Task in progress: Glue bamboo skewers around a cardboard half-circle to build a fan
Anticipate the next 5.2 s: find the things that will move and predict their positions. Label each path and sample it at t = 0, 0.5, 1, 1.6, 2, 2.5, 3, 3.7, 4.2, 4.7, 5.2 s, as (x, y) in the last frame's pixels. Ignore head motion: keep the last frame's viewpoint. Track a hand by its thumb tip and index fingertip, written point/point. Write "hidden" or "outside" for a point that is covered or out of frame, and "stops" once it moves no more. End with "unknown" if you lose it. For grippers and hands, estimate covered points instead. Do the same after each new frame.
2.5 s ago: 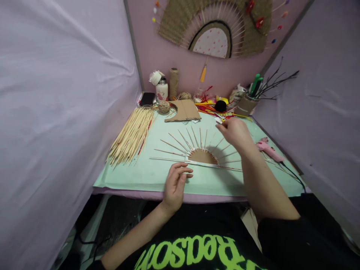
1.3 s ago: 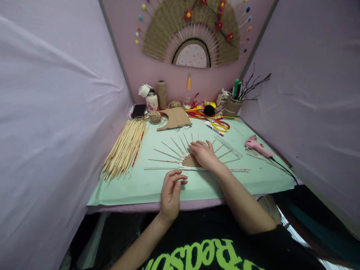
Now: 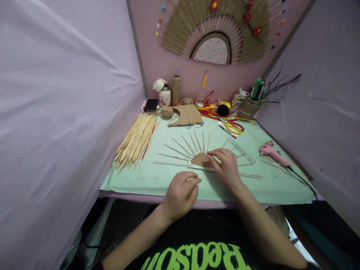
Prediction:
left hand: (196, 186)/(203, 181) (186, 166)/(190, 162) (190, 179)/(195, 177) stops
right hand: (209, 155)/(206, 155) (208, 159)/(204, 158) (191, 158)/(191, 161) (192, 160)/(192, 163) (190, 160)/(191, 163) (190, 160)/(191, 163) (190, 159)/(192, 163) (201, 152)/(199, 153) (195, 155)/(194, 159) (193, 155)/(192, 160) (192, 155)/(191, 158)

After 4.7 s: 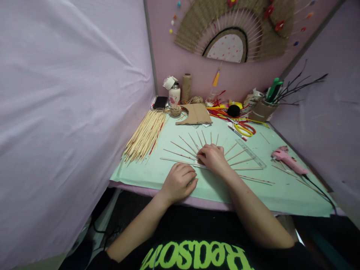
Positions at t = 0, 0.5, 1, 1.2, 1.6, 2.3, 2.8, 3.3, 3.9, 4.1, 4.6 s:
right hand: (199, 154)/(198, 158) (199, 153)/(197, 157) (212, 144)/(211, 147) (224, 147)/(222, 150) (222, 149)/(219, 151) (206, 146)/(205, 149) (206, 146)/(206, 149) (206, 147)/(205, 150) (206, 144)/(205, 148) (203, 146)/(202, 149) (202, 147)/(201, 151)

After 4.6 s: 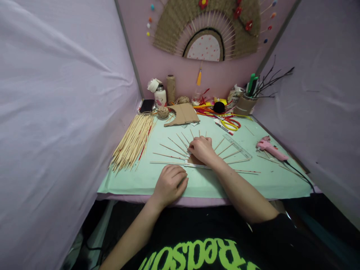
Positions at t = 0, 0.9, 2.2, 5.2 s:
pink hot glue gun: (271, 149) (271, 149) (271, 149) (313, 137)
right hand: (191, 147)/(191, 150) (191, 147)/(191, 151) (186, 149)/(186, 154) (301, 146)/(291, 149)

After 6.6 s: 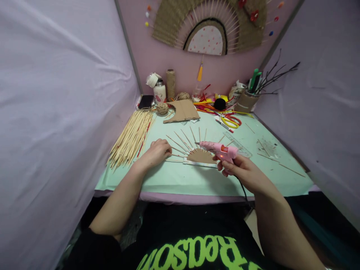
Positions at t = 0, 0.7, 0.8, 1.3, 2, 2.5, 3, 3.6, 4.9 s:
pink hot glue gun: (220, 150) (204, 158) (202, 158) (200, 157) (201, 158) (202, 157) (210, 154) (216, 152) (271, 138)
thin bamboo skewer with red marks: (172, 155) (164, 139) (164, 138) (165, 140) (166, 141) (169, 148) (170, 154) (173, 158) (175, 156)
left hand: (169, 152)/(170, 156) (161, 139)/(161, 141) (160, 138)/(160, 140) (162, 140)/(161, 143) (163, 141)/(163, 143) (165, 146)/(165, 148) (167, 150)/(167, 154) (171, 153)/(175, 156) (172, 154)/(175, 158)
right hand: (219, 160)/(216, 163) (208, 163)/(208, 170) (207, 163)/(207, 170) (205, 162)/(204, 166) (205, 162)/(204, 167) (206, 161)/(204, 164) (212, 160)/(212, 166) (217, 157)/(217, 164) (269, 143)/(265, 141)

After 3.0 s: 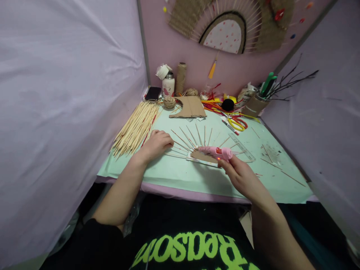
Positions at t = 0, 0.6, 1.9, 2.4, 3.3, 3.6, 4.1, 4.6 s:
pink hot glue gun: (217, 152) (224, 151) (278, 144) (271, 151) (277, 157) stops
left hand: (172, 144)/(171, 148) (176, 148)/(179, 151) stops
right hand: (218, 158)/(216, 165) (224, 156)/(221, 163) (275, 148)/(271, 146) (270, 150)/(271, 146) (196, 158)/(190, 156) stops

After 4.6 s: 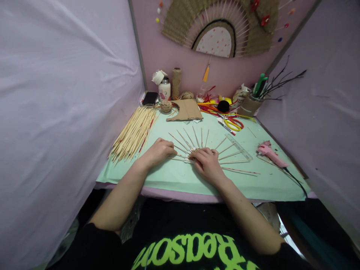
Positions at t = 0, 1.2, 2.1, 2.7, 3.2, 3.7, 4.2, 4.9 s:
thin bamboo skewer with red marks: (177, 154) (177, 154) (165, 152) stops
left hand: (174, 153)/(177, 157) (177, 153)/(179, 151) (185, 162)/(187, 154) (178, 163)/(185, 157) stops

